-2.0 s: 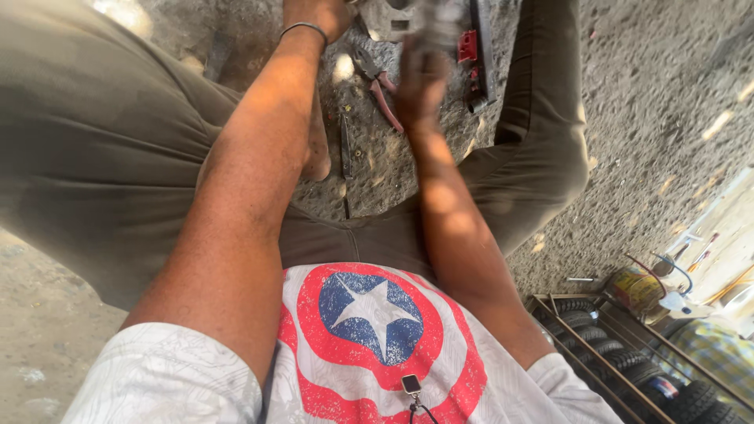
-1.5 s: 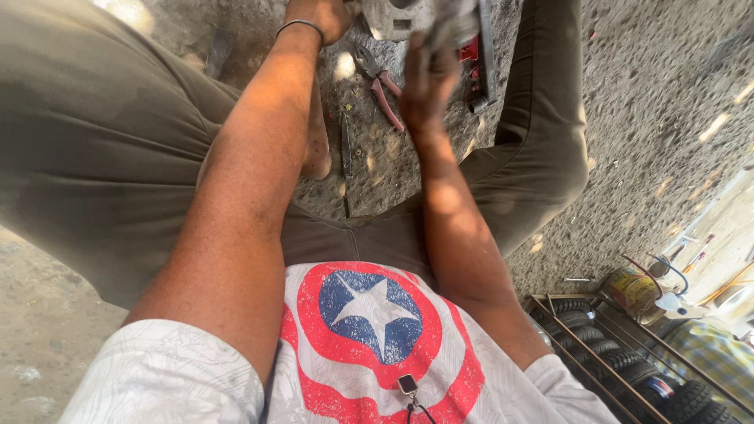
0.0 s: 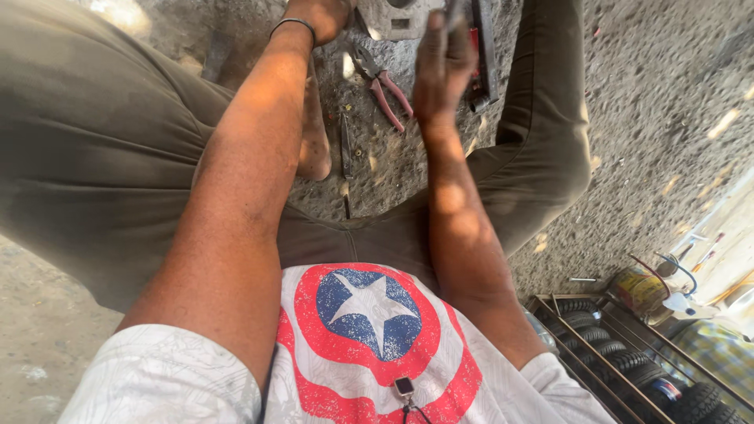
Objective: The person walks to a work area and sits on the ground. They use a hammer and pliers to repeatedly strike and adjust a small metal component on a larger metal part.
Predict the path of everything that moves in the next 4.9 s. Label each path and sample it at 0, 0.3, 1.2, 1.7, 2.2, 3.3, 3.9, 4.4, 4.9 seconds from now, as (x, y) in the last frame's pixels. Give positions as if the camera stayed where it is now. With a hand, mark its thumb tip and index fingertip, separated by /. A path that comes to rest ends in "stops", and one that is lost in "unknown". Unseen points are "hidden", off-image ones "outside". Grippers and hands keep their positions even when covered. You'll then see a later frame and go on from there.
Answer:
ball-peen hammer with steel handle: (451, 24) (386, 42) (423, 34) (434, 27) (436, 18) (353, 119) stops
small dark metal component: hidden outside hidden hidden (346, 6) hidden hidden (353, 16) outside
left hand: (348, 4)/(342, 10) outside (344, 5)/(341, 9) (350, 3)/outside (351, 7)/outside outside (380, 28)/(391, 12) (337, 23)/(352, 16) outside
right hand: (430, 29)/(421, 52) (377, 43)/(379, 73) (404, 36)/(399, 33) (409, 34)/(398, 47) (416, 27)/(411, 30) (396, 33)/(390, 24) (407, 31)/(404, 28) (398, 31)/(393, 18) outside

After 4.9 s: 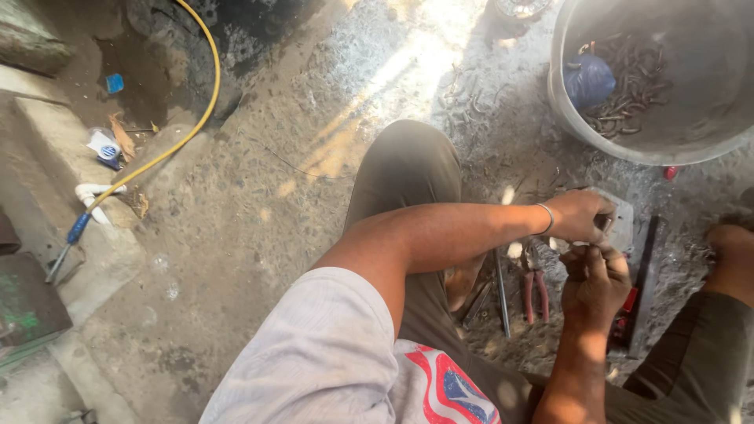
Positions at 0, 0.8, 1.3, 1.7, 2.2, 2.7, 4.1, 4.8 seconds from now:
ball-peen hammer with steel handle: (501, 289) (485, 262) (617, 276) (569, 260) (557, 252) (554, 253) (540, 256) (575, 255)
small dark metal component: (595, 236) (558, 188) (538, 190) (534, 204) stops
thin steel pin: hidden hidden (542, 203) (544, 225) (537, 222) hidden hidden (539, 221)
left hand: (605, 244)/(602, 230) (544, 205)/(562, 187) (526, 193)/(532, 194) (526, 212)/(530, 210) (518, 210)/(518, 207) (519, 209)/(521, 208) (520, 208)/(516, 202) (518, 208)/(512, 199)
right hand: (596, 247)/(593, 240) (472, 275)/(484, 270) (575, 282)/(562, 298) (551, 275)/(533, 287) (541, 269)/(526, 283) (541, 268)/(528, 284) (527, 266)/(517, 279) (552, 267)/(539, 279)

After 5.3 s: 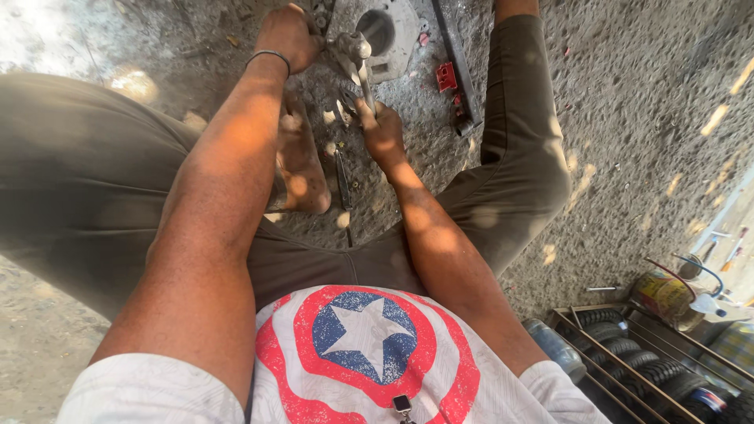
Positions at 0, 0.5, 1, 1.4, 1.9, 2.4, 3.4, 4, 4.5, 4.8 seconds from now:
ball-peen hammer with steel handle: (364, 80) (368, 79) (369, 82) (390, 75) (384, 77) (372, 81) (385, 80) (368, 79) (372, 77) (365, 87)
thin steel pin: (329, 42) (333, 48) (333, 48) (347, 46) (348, 48) (343, 50) (349, 51) (342, 55) (345, 54) (333, 51)
left hand: (317, 42)/(310, 38) (317, 46)/(308, 40) (319, 49)/(309, 41) (320, 47)/(320, 42) (323, 48)/(316, 41) (323, 47)/(316, 43) (329, 48)/(321, 46) (327, 53)/(324, 50) (326, 48)/(318, 43) (322, 47)/(313, 45)
right hand: (359, 100)/(360, 123) (364, 102)/(369, 114) (367, 99)/(368, 114) (378, 96)/(372, 104) (377, 100)/(373, 113) (368, 104)/(369, 117) (377, 96)/(379, 114) (370, 102)/(370, 119) (370, 103)/(371, 119) (364, 105)/(364, 122)

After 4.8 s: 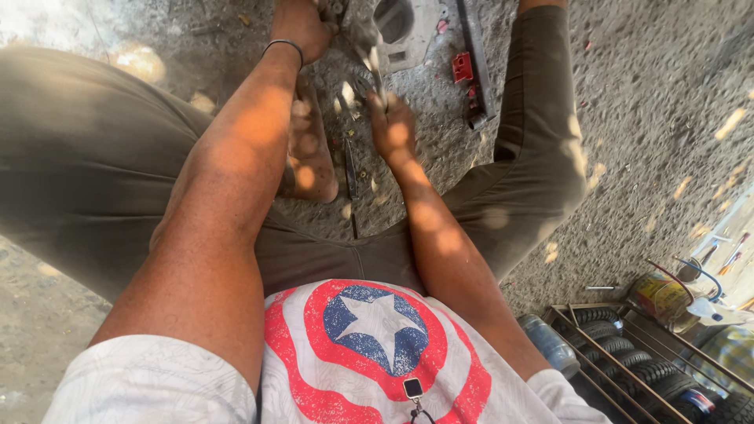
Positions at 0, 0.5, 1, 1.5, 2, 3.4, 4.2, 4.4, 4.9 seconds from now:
ball-peen hammer with steel handle: (377, 73) (378, 71) (379, 69) (383, 70) (369, 78) (379, 64) (419, 48) (378, 68) (384, 66)
left hand: (334, 28)/(324, 26) (332, 21)/(318, 18) (328, 18)/(308, 6) (328, 20)/(314, 15) (332, 25)/(323, 22) (327, 18)/(312, 9) (330, 21)/(315, 13) (329, 23)/(319, 18) (333, 25)/(326, 20)
right hand: (375, 92)/(374, 109) (376, 89)/(375, 101) (374, 89)/(380, 94) (380, 89)/(381, 103) (370, 94)/(372, 103) (380, 87)/(380, 105) (402, 74)/(402, 97) (377, 88)/(378, 107) (383, 90)/(377, 101)

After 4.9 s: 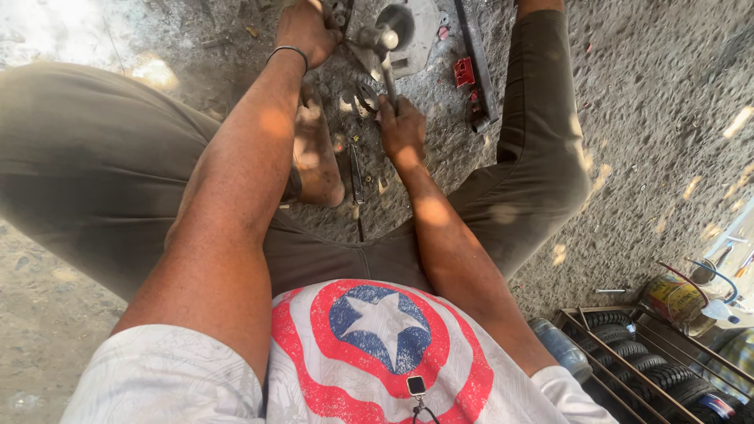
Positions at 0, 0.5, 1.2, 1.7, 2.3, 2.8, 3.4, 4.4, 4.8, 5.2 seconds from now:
ball-peen hammer with steel handle: (388, 73) (381, 79) (406, 59) (408, 59) (388, 70) (401, 64) (388, 68) (414, 59) (401, 68) (391, 70)
right hand: (387, 96)/(381, 107) (380, 100)/(383, 119) (396, 85)/(395, 105) (395, 84)/(394, 103) (387, 96)/(388, 112) (395, 85)/(401, 110) (389, 92)/(390, 109) (407, 85)/(406, 102) (398, 91)/(396, 105) (392, 91)/(395, 108)

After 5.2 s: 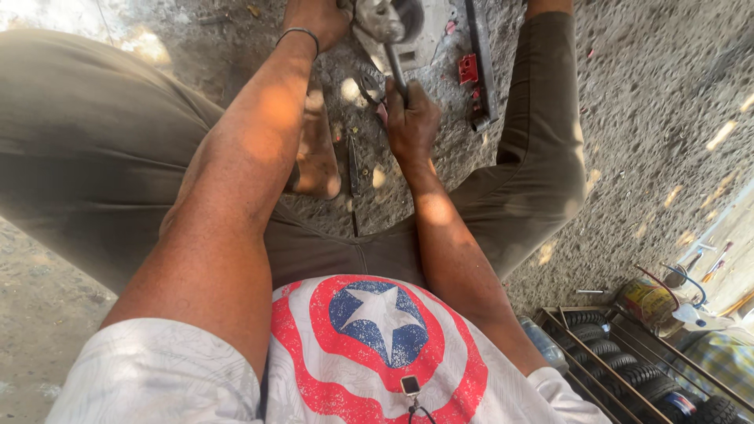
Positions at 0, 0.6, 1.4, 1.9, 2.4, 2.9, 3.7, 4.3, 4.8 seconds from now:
ball-peen hammer with steel handle: (394, 61) (404, 56) (392, 63) (395, 62) (391, 62) (392, 68) (390, 94) stops
small dark metal component: (345, 6) (344, 3) outside outside outside (337, 3) (387, 55) outside hidden
thin steel pin: (365, 29) (367, 33) (356, 24) (356, 20) (355, 24) (352, 25) (416, 58) (419, 32) (404, 55)
left hand: (347, 10)/(338, 5) (340, 11)/(338, 15) (342, 8)/outside (335, 6)/outside (333, 10)/(327, 5) (326, 5)/outside (396, 49)/(403, 55) outside unknown
right hand: (393, 83)/(395, 101) (401, 80)/(399, 93) (390, 89)/(394, 101) (393, 86)/(394, 102) (390, 86)/(391, 105) (381, 91)/(388, 112) (400, 54)/(402, 42) (413, 46)/(429, 27) (410, 44)/(414, 48)

